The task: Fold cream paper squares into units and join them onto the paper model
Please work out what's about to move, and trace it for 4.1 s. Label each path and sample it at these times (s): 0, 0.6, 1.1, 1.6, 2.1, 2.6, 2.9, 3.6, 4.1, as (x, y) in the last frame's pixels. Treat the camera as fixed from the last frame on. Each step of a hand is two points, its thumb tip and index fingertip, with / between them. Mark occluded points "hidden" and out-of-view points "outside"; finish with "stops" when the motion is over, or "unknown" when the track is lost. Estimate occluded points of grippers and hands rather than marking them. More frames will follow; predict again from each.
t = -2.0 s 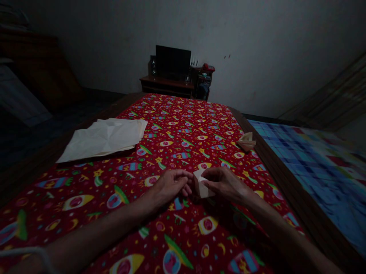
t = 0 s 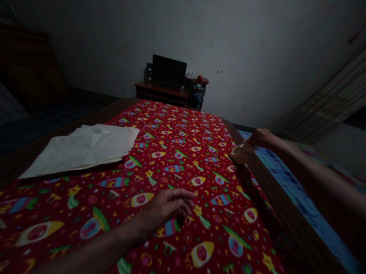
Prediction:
left hand: (191, 202)/(196, 199) (190, 203)/(196, 200) (191, 202)/(196, 201) (216, 173)/(225, 173) (237, 152)/(238, 155) (236, 154)/(235, 153) (238, 153)/(236, 152) (239, 152)/(236, 152) (236, 153)/(236, 156)
right hand: (245, 140)/(247, 136) (245, 145)/(248, 142) (246, 142)/(250, 142) (244, 146)/(247, 143) (251, 147)/(250, 151) (245, 146)/(247, 149) (248, 146)/(251, 150) (253, 148)/(255, 151) (247, 143)/(249, 147)

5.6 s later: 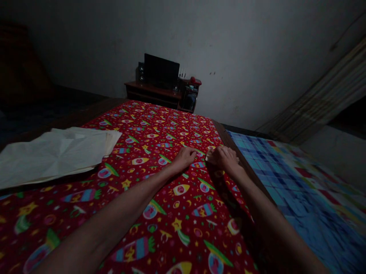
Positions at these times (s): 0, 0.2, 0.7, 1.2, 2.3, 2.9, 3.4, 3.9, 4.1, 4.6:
left hand: (196, 152)/(199, 154) (196, 153)/(199, 155) (209, 158)/(205, 154) (210, 154)/(207, 150) unknown

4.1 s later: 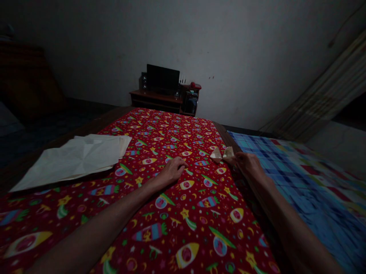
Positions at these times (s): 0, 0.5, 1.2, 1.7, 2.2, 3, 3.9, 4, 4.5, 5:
creased cream paper sheet: hidden hidden (101, 151) (103, 149) (180, 183) (175, 201) (179, 189) (178, 189) stops
left hand: (184, 166)/(188, 168) (184, 167)/(188, 168) (107, 155)/(109, 153) (114, 156)/(118, 153) (169, 214)/(187, 210) (149, 217)/(166, 211) (162, 188)/(159, 194) (162, 187)/(159, 192) (160, 192)/(159, 187) (174, 203)/(179, 192)
right hand: (237, 159)/(234, 159) (237, 154)/(237, 154) (194, 193)/(198, 200) (194, 194)/(198, 199) (205, 191)/(206, 172) (201, 220)/(185, 216) (193, 192)/(191, 199) (193, 190)/(192, 198) (190, 188)/(193, 194) (189, 191)/(193, 197)

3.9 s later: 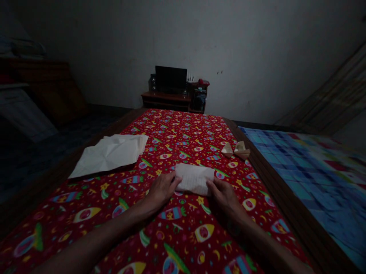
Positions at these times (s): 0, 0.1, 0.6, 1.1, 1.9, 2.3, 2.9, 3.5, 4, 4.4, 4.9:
creased cream paper sheet: (194, 180) (193, 180) (190, 180) (191, 180) (190, 180) (190, 180) (191, 179) (191, 178) (191, 179) (192, 178) (192, 170)
left hand: (179, 179)/(177, 184) (179, 178)/(176, 182) (177, 182)/(176, 178) (191, 191)/(194, 182) (195, 200)/(200, 189) (195, 202)/(201, 189) (194, 207)/(199, 194) (181, 211)/(189, 193) (175, 198)/(181, 188) (177, 192)/(183, 178) (176, 178)/(169, 153)
right hand: (207, 182)/(205, 189) (207, 181)/(206, 188) (204, 180)/(206, 185) (203, 182)/(206, 187) (204, 180)/(207, 187) (204, 180)/(206, 186) (192, 200)/(190, 179) (196, 217)/(194, 192) (198, 204)/(193, 190) (189, 194)/(181, 187) (203, 170)/(199, 169)

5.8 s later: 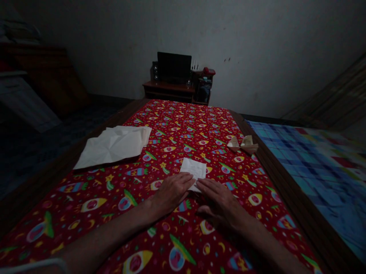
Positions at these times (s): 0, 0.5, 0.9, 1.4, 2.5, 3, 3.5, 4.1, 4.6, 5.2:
creased cream paper sheet: (193, 173) (193, 170) (192, 169) (195, 169) (194, 167) (193, 168) (193, 168) (195, 170) (187, 179) (188, 175)
left hand: (188, 190)/(197, 182) (183, 175)/(183, 178) (182, 170)/(181, 161) (192, 176)/(197, 170) (195, 188)/(200, 177) (189, 188)/(193, 176) (183, 184)/(186, 175) (181, 181)/(190, 168) (180, 196)/(184, 192) (182, 187)/(178, 191)
right hand: (202, 204)/(197, 184) (208, 178)/(202, 179) (203, 169)/(203, 174) (204, 167)/(204, 174) (197, 199)/(197, 177) (193, 195)/(193, 177) (207, 175)/(207, 170) (204, 182)/(199, 183) (197, 193)/(193, 193) (196, 185)/(197, 190)

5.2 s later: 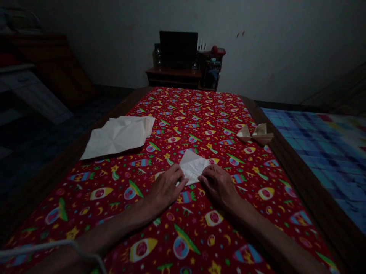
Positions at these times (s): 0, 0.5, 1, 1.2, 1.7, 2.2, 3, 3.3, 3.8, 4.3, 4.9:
left hand: (186, 179)/(183, 182) (185, 179)/(182, 183) (182, 189)/(198, 181) (182, 192)/(197, 181) (189, 197)/(197, 183) (183, 189)/(195, 183) (184, 182)/(196, 176) (181, 184)/(196, 176) (179, 186)/(196, 177) (184, 185)/(196, 181) (197, 180)/(191, 184)
right hand: (201, 177)/(202, 182) (202, 182)/(199, 183) (202, 185)/(196, 180) (204, 189)/(197, 181) (205, 188)/(198, 181) (203, 164)/(199, 157) (208, 192)/(199, 183) (207, 186)/(202, 182) (203, 174)/(202, 179) (200, 171)/(202, 175) (200, 169)/(205, 174)

